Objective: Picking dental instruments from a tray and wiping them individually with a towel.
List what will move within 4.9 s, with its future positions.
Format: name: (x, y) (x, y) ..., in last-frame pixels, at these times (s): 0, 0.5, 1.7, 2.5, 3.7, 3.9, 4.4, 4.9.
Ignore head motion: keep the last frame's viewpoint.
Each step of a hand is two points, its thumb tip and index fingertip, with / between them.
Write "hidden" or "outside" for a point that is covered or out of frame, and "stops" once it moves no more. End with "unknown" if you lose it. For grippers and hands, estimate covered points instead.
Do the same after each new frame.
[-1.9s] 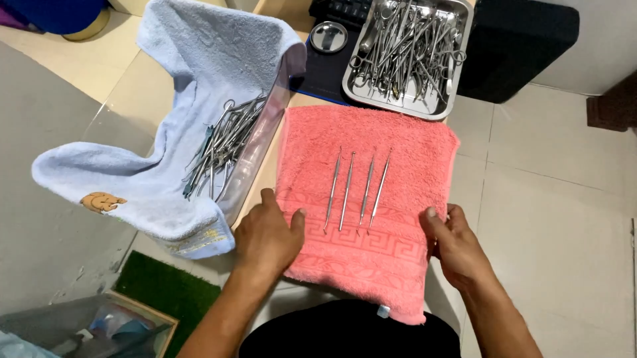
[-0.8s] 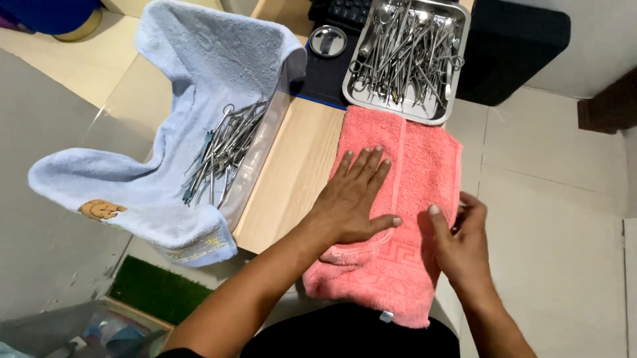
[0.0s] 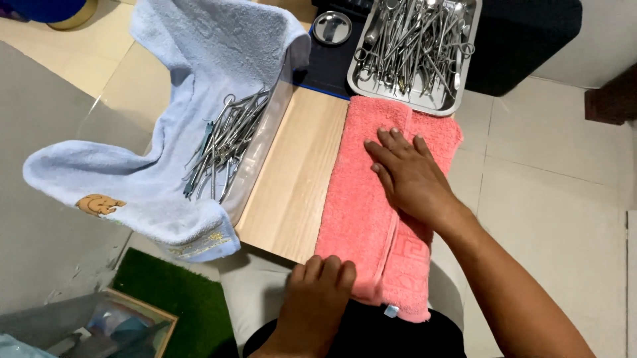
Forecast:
left hand: (348, 296)/(351, 275) (357, 344)/(361, 332) (390, 277)/(363, 218) (396, 230)/(368, 177) (418, 183)/(406, 141) (432, 206)/(405, 149) (429, 238)/(391, 179) (410, 260)/(388, 201)
right hand: (374, 166)/(369, 142) (375, 166)/(367, 142) (360, 167)/(363, 132) (374, 155)/(373, 121) (461, 122)/(422, 113) (463, 122)/(424, 114) (374, 136)/(364, 116) (367, 151)/(365, 127)

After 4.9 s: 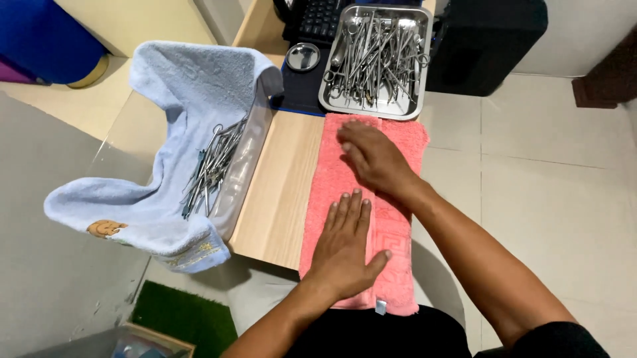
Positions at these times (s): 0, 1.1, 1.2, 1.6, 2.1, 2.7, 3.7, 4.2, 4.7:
pink towel: (363, 211) (308, 217) (306, 216) (326, 205) (332, 203) (337, 202) (332, 205) stops
slim steel dental scaler: hidden (362, 189) (362, 189) (362, 189) (362, 189) (362, 189) (371, 176) (374, 186) (363, 180)
left hand: (388, 253)/(363, 200) (231, 263)/(219, 232) (229, 264)/(214, 237) (345, 221)/(346, 215) (353, 195)/(352, 187) (315, 159)/(313, 163) (360, 192)/(359, 188) (371, 186)/(372, 178) (360, 186)/(360, 174)
right hand: (340, 156)/(337, 134) (289, 113)/(282, 108) (280, 122)/(272, 114) (408, 133)/(420, 123) (414, 151)/(414, 154) (412, 150)/(410, 145) (407, 159)/(404, 147) (391, 156)/(386, 147) (392, 156)/(384, 137)

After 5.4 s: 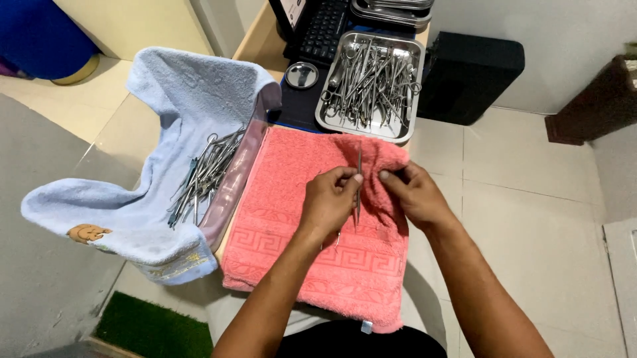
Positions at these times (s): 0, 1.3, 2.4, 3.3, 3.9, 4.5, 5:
slim steel dental scaler: (358, 186) (340, 155) (370, 167) hidden hidden hidden hidden
left hand: (358, 178)/(358, 178) (341, 156)/(343, 155) (344, 184)/(341, 173) (319, 196)/(316, 193) (324, 197)/(320, 190) stops
right hand: (382, 174)/(377, 167) (379, 176)/(374, 171) (370, 179)/(371, 175) (360, 82)/(365, 82) (356, 91)/(364, 90) (379, 82)/(391, 65) (379, 108)/(392, 97)

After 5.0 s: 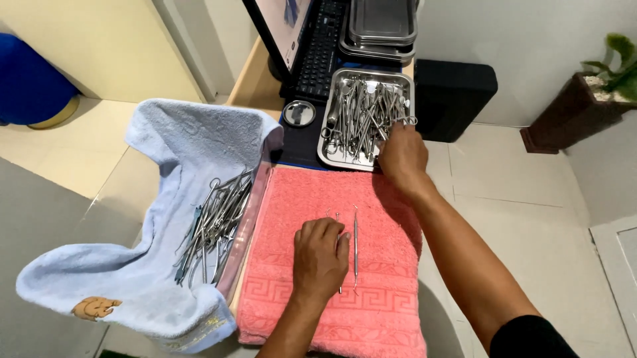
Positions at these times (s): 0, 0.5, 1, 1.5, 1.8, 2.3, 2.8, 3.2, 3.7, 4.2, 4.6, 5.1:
left hand: (347, 236)/(342, 228) (348, 236)/(342, 228) (347, 236)/(342, 229) (348, 236)/(343, 230) (346, 235)/(341, 228) (347, 233)/(341, 226) (345, 232)/(340, 227) (344, 232)/(338, 227) (339, 229)/(337, 225) (348, 244)/(350, 232) (353, 243)/(350, 231) (369, 254)/(365, 239)
right hand: (383, 142)/(394, 130) (396, 146)/(403, 143) (381, 149)/(385, 148) (356, 128)/(359, 137) (358, 115)/(364, 121) (350, 128)/(358, 117) (357, 133)/(358, 124) (347, 126)/(357, 124) (363, 147)/(369, 140) (361, 242)/(372, 245) (368, 236)/(377, 243) (404, 216)/(414, 210)

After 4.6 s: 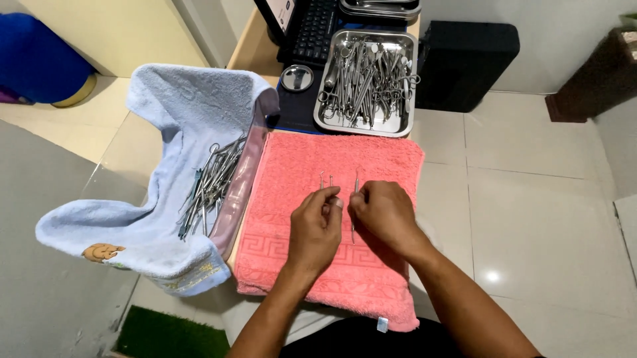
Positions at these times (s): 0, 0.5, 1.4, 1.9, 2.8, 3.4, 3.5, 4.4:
double-ended steel dental pick: (354, 207) (354, 204) (356, 214) (345, 214) (356, 221) (361, 206) (360, 204) (344, 173)
left hand: (337, 199)/(335, 189) (355, 213)/(353, 200) (352, 219)/(356, 208) (345, 219)/(345, 206) (352, 222)/(358, 214) (360, 201)/(360, 194) (359, 200)/(358, 196) (342, 176)/(343, 173)
right hand: (354, 195)/(364, 203) (391, 176)/(403, 172) (371, 178)/(366, 172) (385, 169)/(383, 155) (375, 178)/(372, 165) (364, 173)/(350, 170) (361, 176)/(349, 170) (359, 200)/(354, 191)

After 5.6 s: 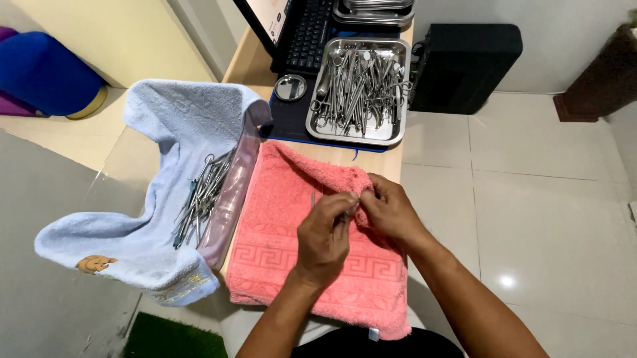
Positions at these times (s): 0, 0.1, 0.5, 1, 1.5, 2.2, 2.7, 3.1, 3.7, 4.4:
double-ended steel dental pick: (349, 212) (349, 216) (280, 180) (327, 194) (356, 170) hidden hidden hidden hidden hidden
steel dental curette: (324, 216) (324, 216) (324, 216) (324, 216) (324, 216) (324, 216) (324, 216) (328, 224) (338, 222) (341, 219)
left hand: (346, 210)/(346, 197) (349, 217)/(352, 206) (274, 180)/(263, 175) (329, 194)/(322, 187) (301, 216)/(290, 199) (291, 215)/(285, 201) (294, 215)/(287, 201) (299, 215)/(293, 203) (330, 215)/(341, 211) (339, 229)/(345, 208)
right hand: (363, 193)/(351, 191) (364, 193)/(351, 191) (384, 175)/(383, 172) (339, 218)/(338, 205) (358, 187)/(359, 185) (360, 97)/(369, 97) (326, 183)/(338, 186) (317, 224)/(332, 223) (334, 221)/(338, 226) (388, 173)/(407, 173)

